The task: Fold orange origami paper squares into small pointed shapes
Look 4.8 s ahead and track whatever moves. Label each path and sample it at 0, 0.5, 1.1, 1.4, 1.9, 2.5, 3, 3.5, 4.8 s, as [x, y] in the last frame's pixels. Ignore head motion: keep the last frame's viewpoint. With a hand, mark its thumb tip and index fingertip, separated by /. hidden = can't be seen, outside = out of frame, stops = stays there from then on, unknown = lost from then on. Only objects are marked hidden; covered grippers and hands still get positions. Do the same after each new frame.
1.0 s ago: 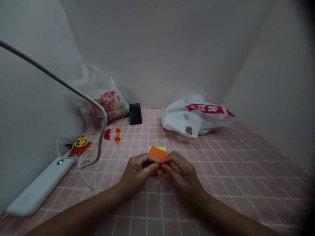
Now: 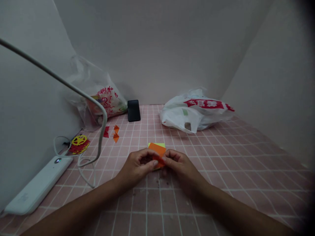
left hand: [158, 162]/[159, 160] [156, 157]/[152, 155] [159, 157]/[155, 160] [160, 160]/[157, 165] [162, 165]/[158, 167] [159, 163]/[159, 166] [157, 163]/[158, 167] [159, 165]/[159, 168] [158, 158]/[153, 162]
right hand: [160, 156]/[164, 163] [158, 165]/[156, 158] [164, 158]/[163, 163] [166, 158]/[166, 163] [167, 158]/[168, 164] [167, 158]/[169, 164] [166, 159]/[168, 165] [166, 159]/[168, 166] [159, 159]/[164, 168]

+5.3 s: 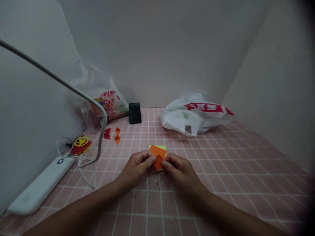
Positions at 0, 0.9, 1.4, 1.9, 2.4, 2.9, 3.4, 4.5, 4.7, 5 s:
left hand: [158, 159]/[157, 166] [159, 161]/[155, 167] [159, 164]/[157, 170] [161, 165]/[159, 175] [161, 166]/[158, 173] [159, 160]/[156, 165] [158, 161]/[156, 152] [154, 161]/[155, 163] stops
right hand: [161, 162]/[164, 170] [162, 159]/[167, 165] [162, 160]/[164, 170] [162, 160]/[164, 170] [161, 162]/[165, 170] [161, 160]/[164, 157] [163, 161]/[162, 162] [163, 163]/[162, 164] stops

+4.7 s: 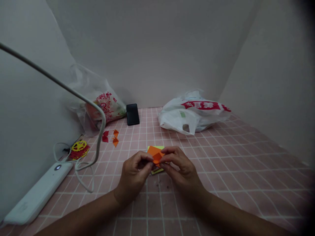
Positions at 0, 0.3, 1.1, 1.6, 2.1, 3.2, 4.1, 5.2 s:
left hand: [152, 163]/[153, 162] [151, 163]/[153, 163] [156, 160]/[151, 158] [157, 161]/[152, 157] [158, 163]/[152, 158] [158, 164]/[154, 158] [160, 168]/[156, 159] [157, 164]/[151, 156]

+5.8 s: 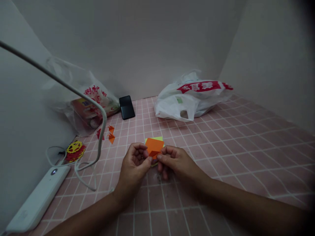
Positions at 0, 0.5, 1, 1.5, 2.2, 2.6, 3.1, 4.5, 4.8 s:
left hand: [154, 156]/[146, 149] [155, 157]/[147, 148] [155, 157]/[147, 149] [156, 157]/[149, 149] [158, 159]/[150, 150] [157, 159]/[150, 149] [154, 158]/[148, 147] [156, 156]/[154, 155] [155, 157]/[152, 157]

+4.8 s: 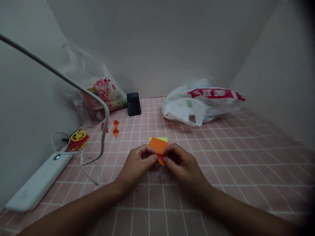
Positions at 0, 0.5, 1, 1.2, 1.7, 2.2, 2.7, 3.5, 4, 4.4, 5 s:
left hand: [161, 156]/[158, 156] [160, 157]/[158, 157] [160, 154]/[158, 158] [160, 153]/[157, 157] [160, 155]/[159, 158] [160, 154]/[159, 157] [162, 155]/[159, 157] [158, 154]/[158, 153] [157, 149]/[158, 153] [157, 152]/[157, 153] [158, 154]/[156, 153]

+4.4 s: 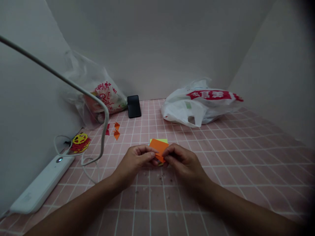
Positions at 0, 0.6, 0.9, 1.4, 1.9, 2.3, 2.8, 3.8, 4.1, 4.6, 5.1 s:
left hand: [157, 153]/[157, 154] [158, 155]/[156, 154] [158, 157]/[158, 156] [159, 155]/[159, 158] [159, 156]/[159, 158] [159, 158]/[160, 159] [160, 157]/[159, 160] [161, 156]/[162, 153] [162, 158]/[162, 155] [159, 160]/[159, 157] [162, 157]/[159, 158]

